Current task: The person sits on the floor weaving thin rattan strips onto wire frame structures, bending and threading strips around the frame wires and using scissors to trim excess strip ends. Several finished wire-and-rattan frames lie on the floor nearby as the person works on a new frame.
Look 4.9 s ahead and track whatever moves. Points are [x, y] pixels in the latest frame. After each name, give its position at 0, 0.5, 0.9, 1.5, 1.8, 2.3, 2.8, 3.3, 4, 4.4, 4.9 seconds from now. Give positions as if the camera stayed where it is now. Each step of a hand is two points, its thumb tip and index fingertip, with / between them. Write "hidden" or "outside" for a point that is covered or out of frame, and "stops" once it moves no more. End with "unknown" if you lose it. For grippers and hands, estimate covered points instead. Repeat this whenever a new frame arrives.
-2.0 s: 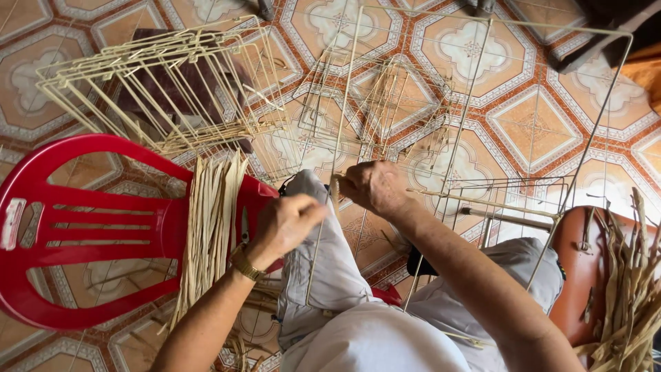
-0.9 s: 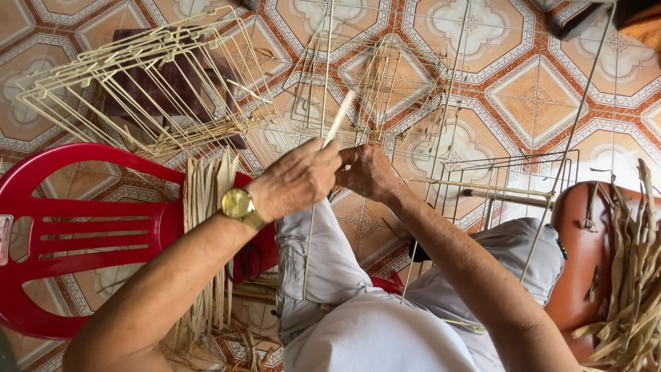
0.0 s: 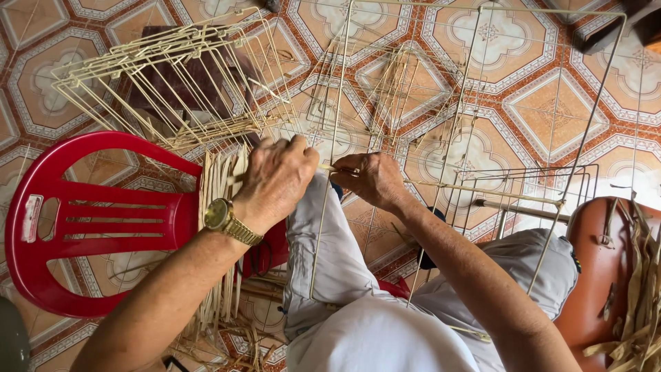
cream rectangular wire frame: [442, 176] [443, 178] [445, 179] [444, 182] [447, 183] [447, 183] [445, 183] [439, 184] [437, 180] [429, 177] [428, 179]
short dried fiber strip: [324, 167] [311, 150] [331, 143] [336, 150] [339, 155] [346, 188] [347, 193] [348, 200] [374, 146] [367, 141] [369, 141]
black-handled scissors: [243, 244] [243, 244] [243, 244] [243, 244] [243, 244] [243, 244] [243, 244] [243, 244] [252, 233] [261, 249] [314, 237]
left hand: [298, 162]/[307, 160] [284, 160]/[283, 154] [331, 148]/[332, 142] [336, 163]/[338, 155] [323, 166]/[328, 162] [340, 221]/[344, 225] [359, 214]/[360, 216] [357, 226]/[360, 225] [253, 267]/[251, 247] [267, 259]/[266, 257] [329, 247]/[341, 234]
right hand: [333, 179]/[336, 165] [339, 165]/[341, 166] [342, 165]/[344, 173] [345, 182]/[343, 178] [345, 174]/[348, 171] [348, 176]/[347, 171] [348, 176]/[347, 170] [344, 180]/[345, 175] [348, 162]/[348, 165] stops

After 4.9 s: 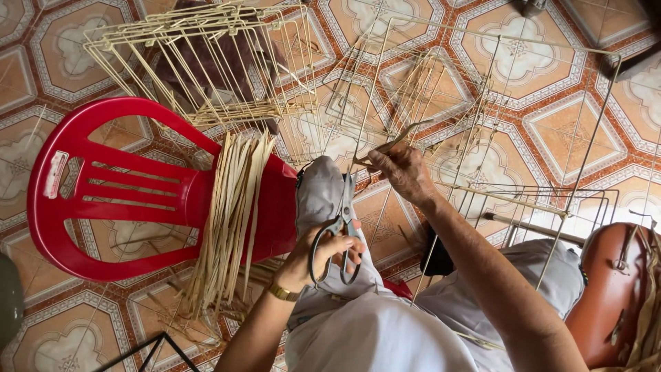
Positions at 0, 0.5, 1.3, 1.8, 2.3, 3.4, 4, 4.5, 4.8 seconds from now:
cream rectangular wire frame: [454, 184] [454, 185] [450, 188] [450, 188] [450, 188] [472, 210] [418, 139] [419, 177] [416, 187]
short dried fiber strip: [398, 138] [398, 138] [368, 209] hidden hidden hidden hidden hidden hidden
black-handled scissors: [342, 225] [347, 210] [261, 238] [263, 230] stops
long dried fiber strip: hidden hidden hidden hidden hidden outside outside outside [551, 166]
left hand: [347, 239]/[358, 227] [356, 220]/[364, 216] [261, 243]/[252, 230] [322, 235]/[323, 223] [265, 203]/[253, 194] [461, 291]/[425, 273] [442, 129]/[437, 149] [427, 156]/[437, 168] [418, 158]/[430, 170]
right hand: [372, 155]/[370, 159] [371, 155]/[370, 159] [371, 230]/[376, 230] [351, 256]/[362, 259] [560, 253]/[599, 250] outside outside outside [577, 212]/[575, 207]

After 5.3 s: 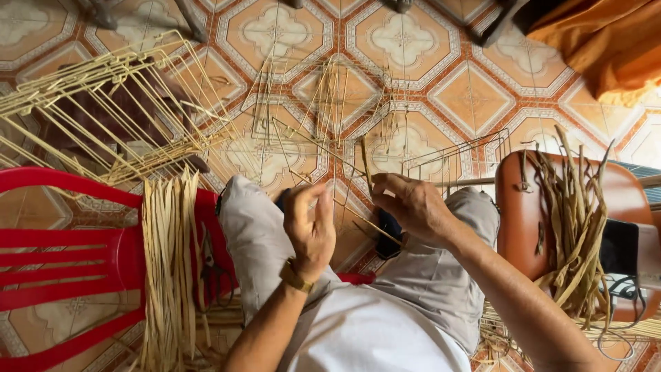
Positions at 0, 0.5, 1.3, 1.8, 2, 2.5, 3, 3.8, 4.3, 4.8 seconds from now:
cream rectangular wire frame: [330, 186] [338, 181] [343, 214] [343, 214] [343, 214] [343, 214] [343, 214] [338, 208] [357, 191] [362, 188]
long dried fiber strip: [367, 165] [347, 199] [366, 197] [364, 220] [361, 226] [351, 237] [339, 210] [319, 245] [358, 217] [356, 202]
left hand: [326, 194]/[322, 186] [338, 146]/[337, 135] [364, 205]/[363, 214] [337, 274]/[335, 277] [331, 291]/[328, 290] [313, 304]/[310, 306] [338, 223]/[346, 227] [330, 213]/[336, 208] [364, 182]/[371, 181] [364, 180]/[366, 180]
right hand: [376, 195]/[377, 190] [364, 261]/[362, 246] [382, 160]/[374, 166] [396, 152]/[390, 154] [396, 153]/[389, 155] [397, 147]/[390, 156] [351, 180]/[342, 190] [353, 206]/[350, 197] [381, 192]/[376, 182] [390, 179]/[380, 180]

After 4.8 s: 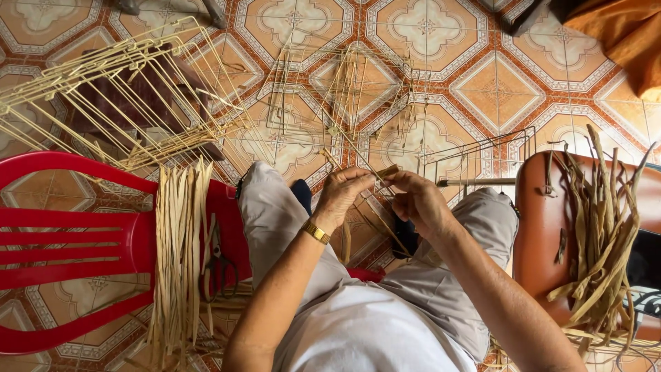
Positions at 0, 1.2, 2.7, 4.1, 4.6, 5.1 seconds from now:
cream rectangular wire frame: [370, 186] [386, 193] [402, 199] [407, 199] [387, 206] [374, 191]
long dried fiber strip: [362, 202] [335, 198] [392, 220] [358, 174] [368, 171] [356, 143]
left hand: [372, 179]/[374, 179] [386, 217]/[386, 204] [393, 193]/[397, 191] [284, 152]/[276, 121] [380, 171]/[385, 183] [361, 141]/[364, 152]
right hand: [398, 180]/[388, 180] [400, 176]/[397, 177] [405, 183]/[406, 192] [423, 185]/[421, 192] [407, 181]/[397, 189] [386, 174]/[380, 179]

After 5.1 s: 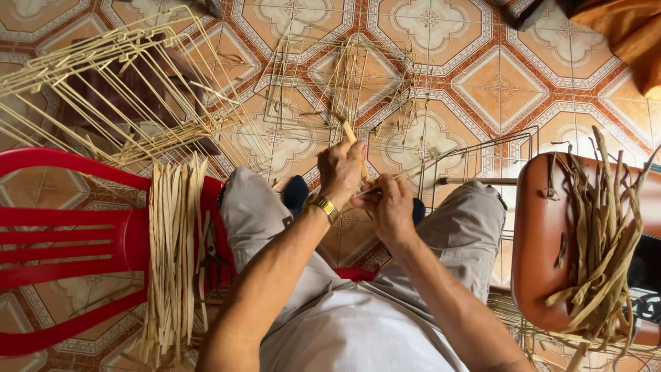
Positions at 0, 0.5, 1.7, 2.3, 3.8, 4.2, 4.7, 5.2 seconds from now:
long dried fiber strip: [353, 143] [373, 150] [364, 148] [363, 132] [371, 188] [362, 178] [358, 161] [341, 106]
left hand: [359, 140]/[362, 152] [381, 153]/[370, 170] [362, 201]/[373, 185] [361, 164]/[374, 148] [370, 185]/[352, 207] [355, 159]/[350, 170] [354, 143]/[352, 154] [324, 82]/[340, 87]
right hand: [384, 175]/[378, 180] [383, 202]/[378, 204] [375, 187]/[374, 180] [373, 187]/[373, 180] [383, 192]/[382, 186] [379, 197]/[378, 190] [374, 192]/[378, 197] [372, 173]/[369, 174]

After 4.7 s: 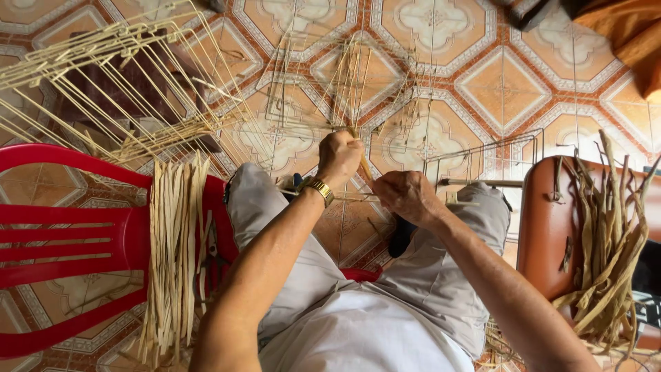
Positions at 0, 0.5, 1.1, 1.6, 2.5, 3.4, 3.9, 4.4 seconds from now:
long dried fiber strip: [362, 160] [347, 105] [347, 146] [354, 134] [361, 193] [367, 198] [294, 128] [335, 247]
left hand: [358, 142]/[356, 154] [334, 80]/[350, 85] [330, 151]/[326, 149] [374, 195]/[363, 200] [325, 174]/[323, 176] [362, 197]/[352, 204] [369, 166]/[357, 165] [309, 312]/[312, 301]
right hand: [378, 192]/[381, 197] [376, 173]/[372, 174] [376, 174]/[371, 169] [378, 174]/[373, 169] [373, 199]/[370, 200] [375, 192]/[373, 197] [391, 170]/[384, 168] [384, 184]/[378, 173]

